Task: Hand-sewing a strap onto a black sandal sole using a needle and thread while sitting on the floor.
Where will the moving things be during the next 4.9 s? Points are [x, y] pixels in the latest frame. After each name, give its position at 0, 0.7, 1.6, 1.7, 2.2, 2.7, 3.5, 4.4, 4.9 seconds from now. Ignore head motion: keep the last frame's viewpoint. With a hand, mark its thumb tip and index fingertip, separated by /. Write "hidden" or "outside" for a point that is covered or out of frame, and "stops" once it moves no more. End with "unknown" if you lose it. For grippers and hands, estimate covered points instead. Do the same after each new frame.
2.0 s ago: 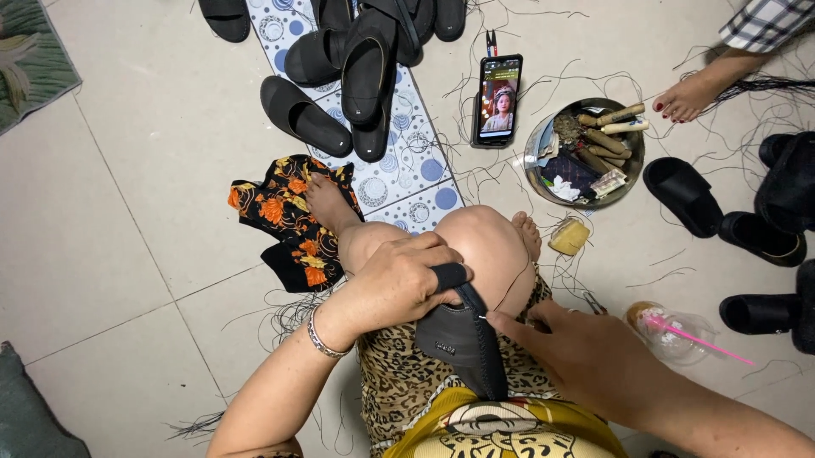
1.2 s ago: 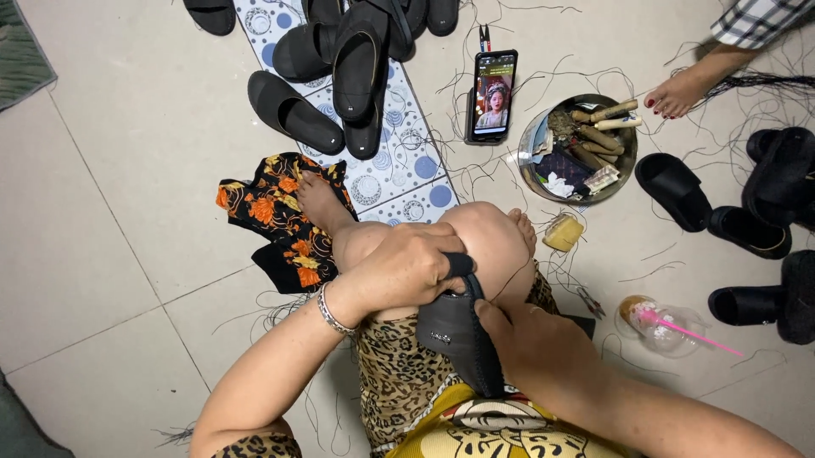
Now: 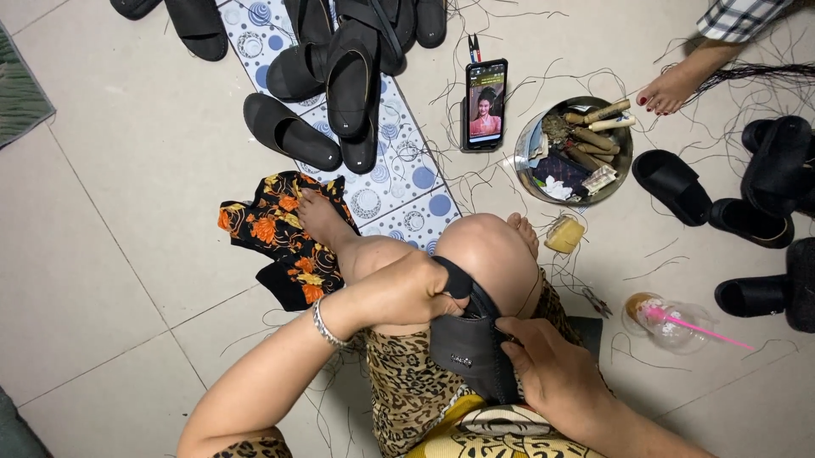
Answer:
sewing awl needle: [497, 326] [534, 330] [616, 322] [622, 324] [569, 402] [573, 382] [578, 350] [491, 326] [481, 322]
black sewing thread: [528, 295] [519, 326] [528, 315] [529, 316] [532, 322] [511, 292] [406, 284] [398, 300] [383, 300]
left hand: [463, 307]/[420, 303] [461, 324]/[460, 319] [394, 300]/[391, 285] [395, 302]/[390, 286] [418, 330]/[409, 302] [417, 345]/[373, 377] [280, 185]/[299, 174] [477, 359]/[454, 320] [461, 340]/[455, 321]
right hand: [509, 352]/[504, 325] [578, 395]/[539, 330] [592, 352]/[598, 377] [616, 351]/[612, 371] [551, 412]/[555, 422] [668, 216]/[634, 203] [556, 356]/[531, 374] [550, 353]/[503, 326] [570, 361]/[500, 324]

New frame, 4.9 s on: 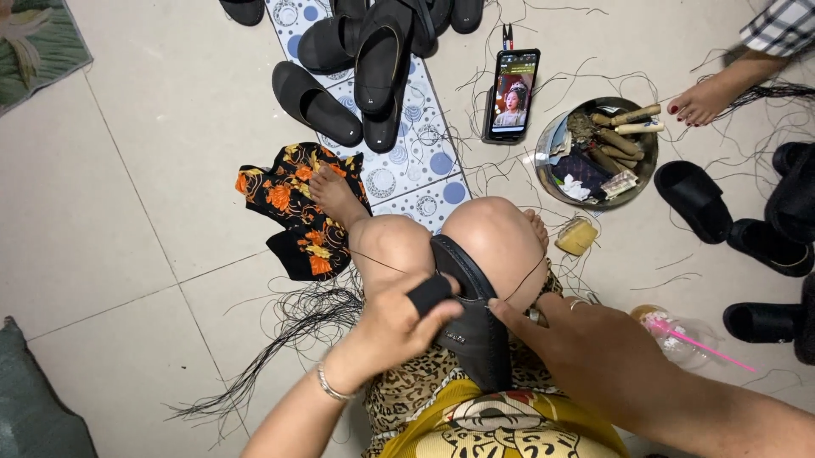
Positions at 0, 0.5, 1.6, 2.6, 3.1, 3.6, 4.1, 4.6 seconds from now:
sewing awl needle: [481, 302] [490, 302] [502, 311] [501, 306] [494, 306] [486, 297] [495, 305] [497, 303]
black sewing thread: [388, 265] [524, 275] [523, 277] [521, 277] [526, 274] [527, 270] [463, 285] [529, 276]
left hand: [460, 309]/[457, 292] [481, 276]/[456, 251] [464, 284]/[432, 296] [404, 247]/[404, 227] [479, 276]/[465, 248] [441, 286]/[438, 273] [447, 290]/[451, 290] [465, 302]/[470, 289]
right hand: [566, 349]/[500, 305] [528, 337]/[497, 299] [505, 327]/[509, 303] [557, 343]/[513, 304] [544, 353]/[501, 302] [497, 320]/[506, 313] [503, 316]/[504, 301] [537, 331]/[518, 301]

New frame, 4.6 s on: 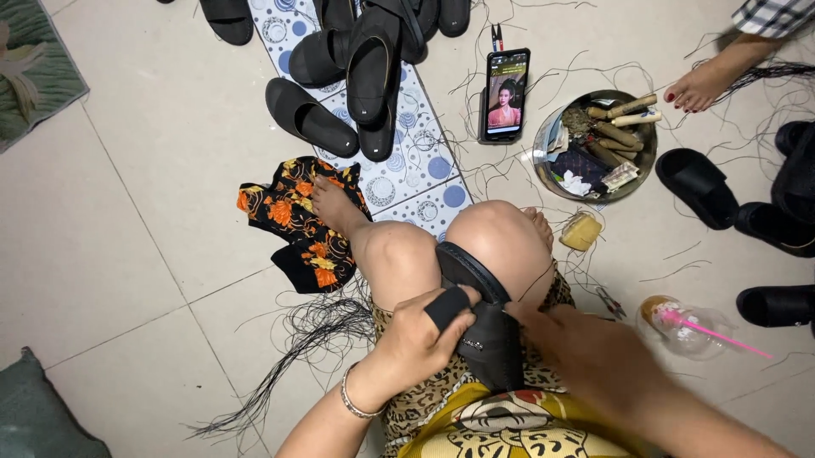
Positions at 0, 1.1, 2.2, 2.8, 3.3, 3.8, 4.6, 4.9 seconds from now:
black slide sandal: [484, 321] [472, 324] [472, 324] [468, 332] [470, 326] [473, 328] [480, 319] [483, 321]
sewing awl needle: [503, 310] hidden hidden [502, 316] [498, 310] [480, 302] [503, 311] [492, 306]
black sewing thread: [532, 285] [526, 305] [414, 304] [527, 275] [527, 275] [527, 275] [476, 300] [535, 278]
left hand: [470, 314]/[474, 300] [297, 275]/[294, 266] [393, 304]/[385, 306] [461, 300]/[467, 261] [482, 288]/[465, 270] [474, 290]/[468, 256] [470, 304]/[463, 282] [473, 323]/[466, 325]
right hand: [545, 337]/[523, 307] [805, 183]/[789, 179] [567, 272]/[565, 274] [548, 333]/[505, 310] [564, 343]/[501, 305] [503, 317]/[500, 312] [512, 321]/[512, 298] [525, 328]/[506, 306]

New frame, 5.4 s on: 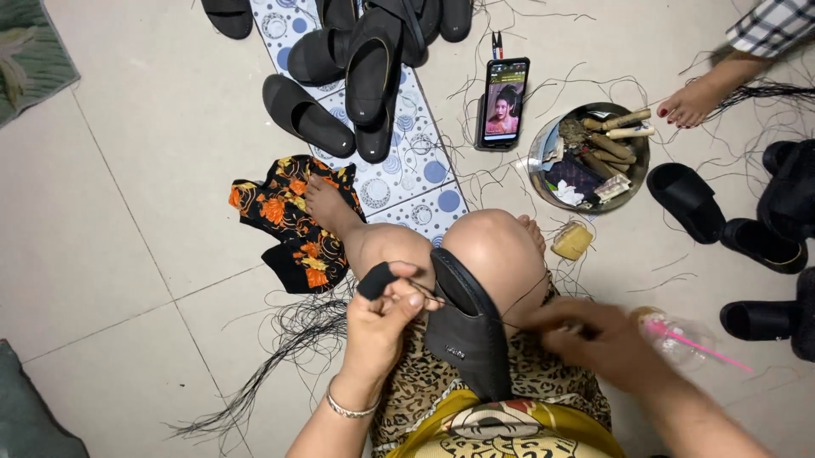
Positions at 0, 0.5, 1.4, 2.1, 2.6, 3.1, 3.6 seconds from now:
sewing awl needle: [537, 331] [505, 315] hidden [597, 259] [486, 316] [474, 310] [489, 319]
black sewing thread: [430, 293] [425, 288] [505, 314] [404, 272] [393, 271] [393, 271] [532, 284]
left hand: [424, 299]/[419, 275] [435, 315]/[437, 296] [445, 267]/[471, 251] [336, 253]/[333, 248] [475, 329]/[447, 339] [469, 325]/[458, 325] [427, 303]/[435, 292]
right hand: [548, 336]/[541, 332] [535, 338]/[515, 323] [517, 332]/[511, 307] [586, 271]/[574, 233] [547, 338]/[500, 314] [522, 344]/[498, 319] [495, 335]/[498, 311]

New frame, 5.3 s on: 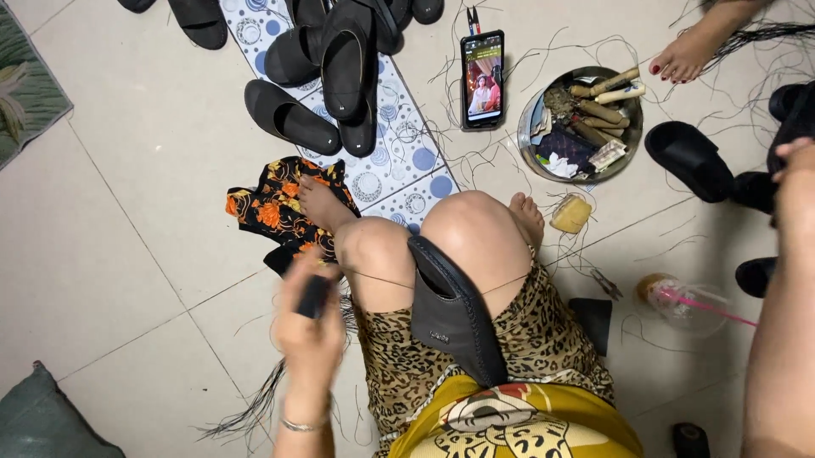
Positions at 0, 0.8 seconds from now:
black sewing thread: [507, 284] [469, 270]
left hand: [333, 284]/[333, 267] [420, 298]/[394, 294]
right hand: [806, 146]/[791, 138] [515, 272]/[505, 324]

